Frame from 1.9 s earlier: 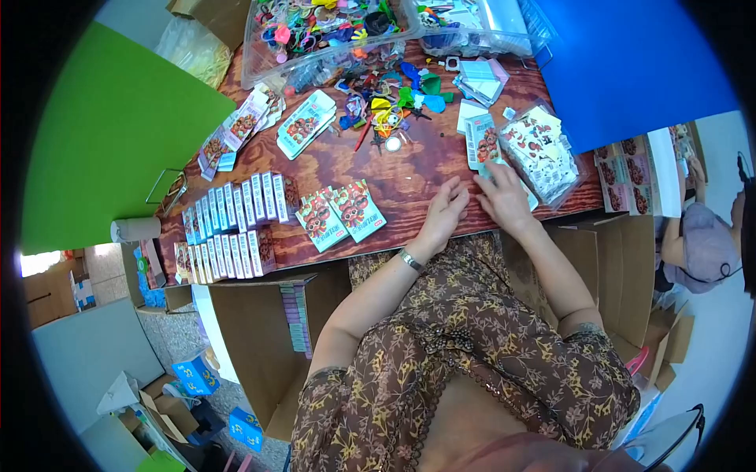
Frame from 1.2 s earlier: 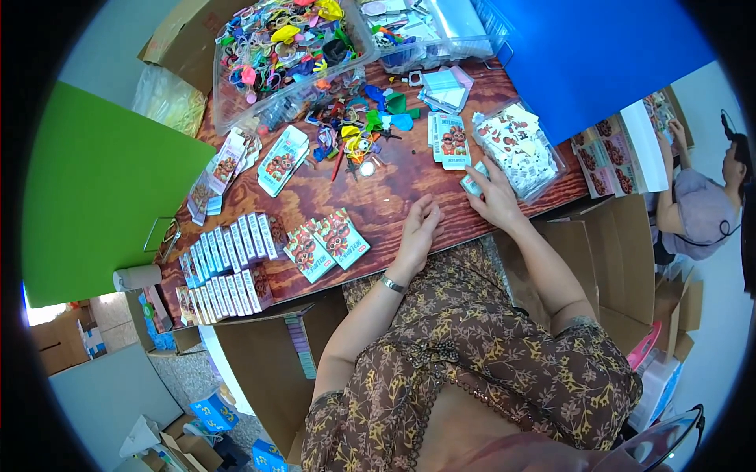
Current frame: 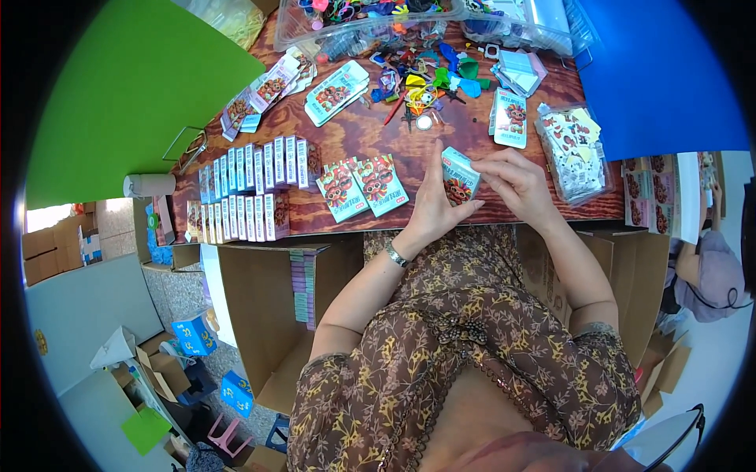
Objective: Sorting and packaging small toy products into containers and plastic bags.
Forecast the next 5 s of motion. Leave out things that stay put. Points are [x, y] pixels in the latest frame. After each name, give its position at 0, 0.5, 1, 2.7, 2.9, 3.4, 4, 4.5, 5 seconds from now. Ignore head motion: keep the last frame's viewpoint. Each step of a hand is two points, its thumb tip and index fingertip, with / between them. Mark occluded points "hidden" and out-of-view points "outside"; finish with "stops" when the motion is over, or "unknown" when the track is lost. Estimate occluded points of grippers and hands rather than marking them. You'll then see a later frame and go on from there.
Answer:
teal cartoon toy box: [458, 177] [466, 187] [459, 173] [459, 153] [450, 161] [461, 167] [467, 170] [472, 174] [472, 174]
dark green balloon: [468, 67] [468, 67] [468, 67] [468, 67] [468, 67] [471, 73] outside outside outside
dark blue balloon: [449, 55] [449, 55] [449, 55] [449, 55] [449, 55] [449, 55] [449, 55] [447, 52] [472, 34]
left hand: [480, 207]/[435, 141] [480, 203]/[438, 141] [466, 185]/[433, 145] [453, 174]/[435, 135] [453, 178]/[428, 141] [462, 186]/[438, 147] [468, 189]/[444, 149] [471, 192]/[450, 151] [470, 193]/[452, 152]
right hand: [486, 176]/[475, 165] [486, 166]/[480, 159] [461, 161]/[453, 166] [479, 142]/[467, 129] [471, 144]/[457, 129] [474, 74]/[475, 65] [491, 3]/outside [446, 58]/[450, 43] [474, 28]/[464, 29]

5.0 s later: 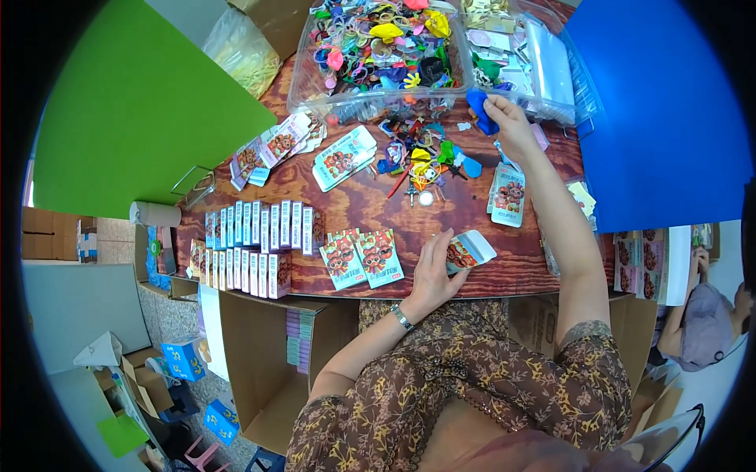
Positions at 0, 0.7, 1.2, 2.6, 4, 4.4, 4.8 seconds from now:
teal cartoon toy box: [468, 251] [467, 251] [468, 252] [449, 223] [456, 242] [457, 249] [459, 254]
dark blue balloon: [481, 110] [480, 63] [502, 72] stops
light blue plastic toy: [470, 166] [470, 166] [470, 166] [468, 188] hidden hidden hidden
small white square toy: [493, 130] [493, 130] [486, 126] [477, 185] hidden hidden hidden
left hand: [465, 268]/[451, 230] [465, 267]/[450, 230] [466, 269]/[450, 231] [455, 241]/[428, 207] [460, 255]/[436, 230] [446, 261]/[441, 239] [446, 264]/[450, 252]
right hand: [483, 102]/[473, 101] [503, 59]/[504, 47] [491, 135]/[483, 126] [474, 189]/[462, 179] [468, 250]/[464, 231] [472, 255]/[470, 242] [477, 258]/[471, 250]

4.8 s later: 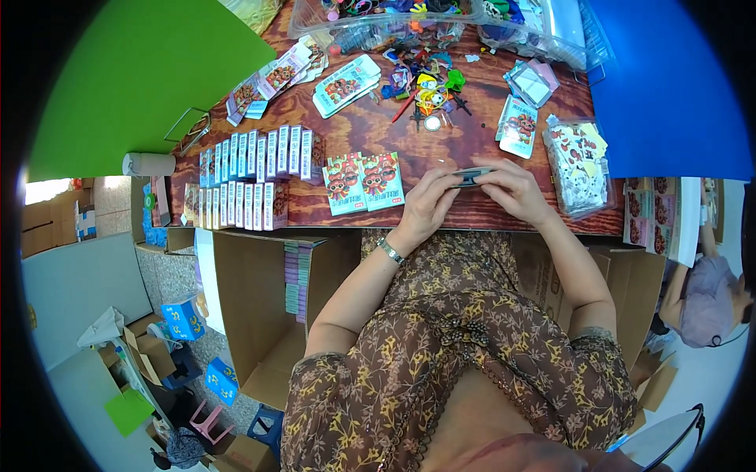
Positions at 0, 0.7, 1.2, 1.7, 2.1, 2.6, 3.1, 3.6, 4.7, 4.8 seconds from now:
teal cartoon toy box: [469, 178] [464, 177] [466, 179] [431, 169] [426, 161] stops
teal cartoon toy box: [519, 127] [519, 127] [519, 127] [519, 127] [499, 133] [482, 180] [491, 195] [477, 167] [482, 180] [481, 179]
white folded card: hidden hidden hidden hidden [525, 118] [525, 118] [514, 130] [507, 141] [487, 177] [486, 176]
left hand: [455, 192]/[459, 177] [451, 187]/[448, 174] [455, 189]/[457, 179] [456, 190]/[464, 171] [486, 191]/[468, 143] [486, 197]/[471, 151] [487, 212]/[484, 167] [484, 184]/[457, 147] [486, 195]/[469, 156] [485, 195]/[468, 156]
right hand: [487, 186]/[481, 176] [484, 181]/[476, 171] [485, 196]/[472, 183] [466, 173]/[458, 141] [520, 155]/[511, 131] [512, 144]/[504, 132] [518, 136]/[516, 102] [539, 138]/[540, 127] [583, 158]/[596, 154] [584, 157]/[597, 153]

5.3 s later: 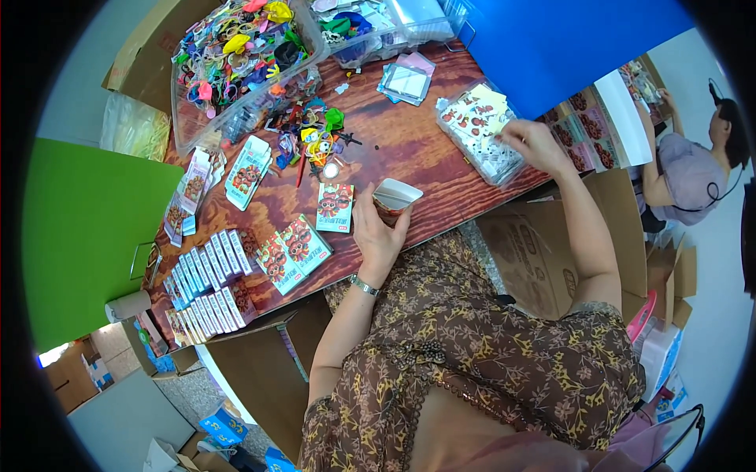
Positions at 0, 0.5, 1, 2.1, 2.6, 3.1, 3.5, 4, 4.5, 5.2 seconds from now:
teal cartoon toy box: [393, 198] [395, 198] [407, 184] [404, 200] [405, 200] [391, 194] [385, 196] [398, 188] [406, 204] [404, 201]
small cartoon sticker sheet: [497, 139] [493, 146] [457, 139] hidden hidden hidden hidden hidden hidden hidden
round white token: [330, 171] [330, 171] [330, 171] [330, 171] [334, 168] [371, 172] hidden hidden hidden hidden
left hand: [406, 208]/[372, 185] [407, 206]/[375, 183] [412, 201]/[378, 176] [413, 217]/[374, 187] [413, 218]/[375, 189] [402, 210]/[360, 188] [403, 208]/[359, 186] [407, 211]/[370, 186] [397, 218]/[388, 206] [397, 221]/[392, 208]
right hand: [508, 132]/[509, 131] [500, 151]/[504, 145] [463, 142]/[461, 134] [352, 158]/[343, 149] [345, 173]/[338, 165] [381, 165]/[372, 158] [398, 196]/[387, 184] [409, 202]/[403, 180] [421, 209]/[412, 201] [424, 174]/[417, 177]

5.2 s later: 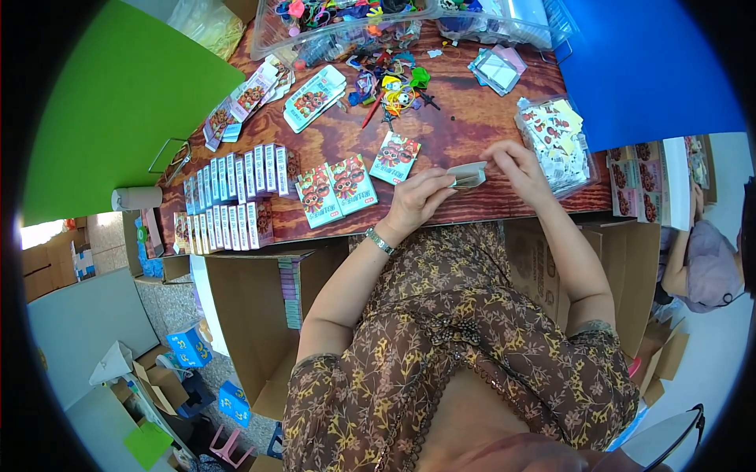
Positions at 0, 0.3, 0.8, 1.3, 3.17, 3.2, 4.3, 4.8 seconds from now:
teal cartoon toy box: [395, 158] [395, 158] [395, 158] [395, 158] [395, 158] [395, 158] [394, 171] [391, 192]
teal cartoon toy box: [465, 177] [465, 180] [461, 179] [465, 175] [468, 188] [469, 189] [403, 160] [402, 186]
pair of teal cartoon boxes: [318, 197] [318, 197] [318, 197] [318, 197] [318, 197] [318, 197] [318, 197] [333, 189]
left hand: [452, 194]/[452, 179] [453, 193]/[451, 180] [454, 191]/[446, 172] [452, 184]/[451, 176] [461, 198]/[456, 190] [461, 198]/[456, 190] [318, 206]/[298, 202] [345, 192]/[328, 185]
right hand: [493, 158]/[485, 160] [484, 175]/[477, 170] [482, 189]/[472, 176] [480, 189]/[472, 177] [489, 197]/[482, 188] [487, 196]/[482, 187] [419, 166]/[372, 145] [389, 177]/[385, 176]

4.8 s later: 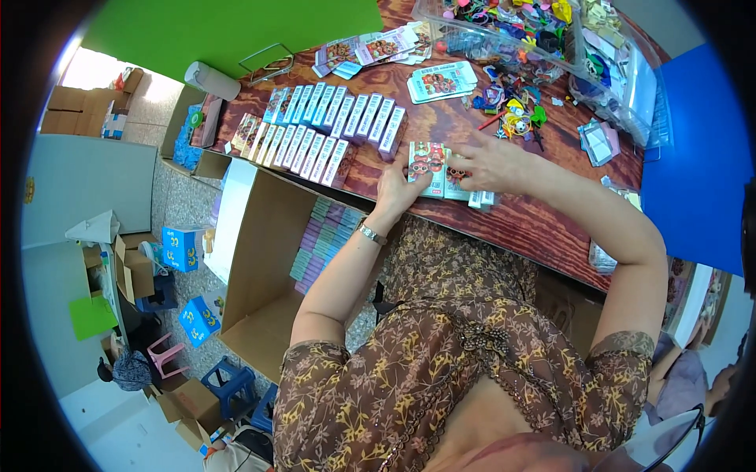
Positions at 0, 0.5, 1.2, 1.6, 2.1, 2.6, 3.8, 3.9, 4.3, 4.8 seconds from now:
teal cartoon toy box: [476, 198] [476, 198] [524, 235] [489, 207] [490, 220] [438, 179] [444, 174] stops
teal cartoon toy box: [488, 198] [488, 198] [539, 238] [502, 212] [505, 223] [452, 184] [458, 178] stops
pair of teal cartoon boxes: [425, 169] [474, 170] [488, 174] [451, 153] [441, 150] [400, 133] [404, 144] stops
pair of teal cartoon boxes: [458, 179] [493, 198] [511, 204] [476, 184] [480, 202] [423, 155] stops
left hand: [428, 178]/[413, 163] [477, 178]/[460, 156] [474, 169]/[486, 162] [442, 151]/[447, 144] [442, 163]/[428, 142] [380, 158]/[371, 142] [403, 162]/[383, 147] [406, 158]/[390, 142] [284, 185]/[280, 179] [271, 184]/[259, 182]
right hand: [481, 185]/[477, 182] [517, 208]/[499, 205] [541, 222]/[529, 221] [506, 203]/[489, 199] [503, 203]/[468, 201] [462, 170]/[421, 163] [406, 118]/[409, 93] [414, 115]/[414, 89] [435, 95]/[432, 79] [451, 110]/[443, 97]

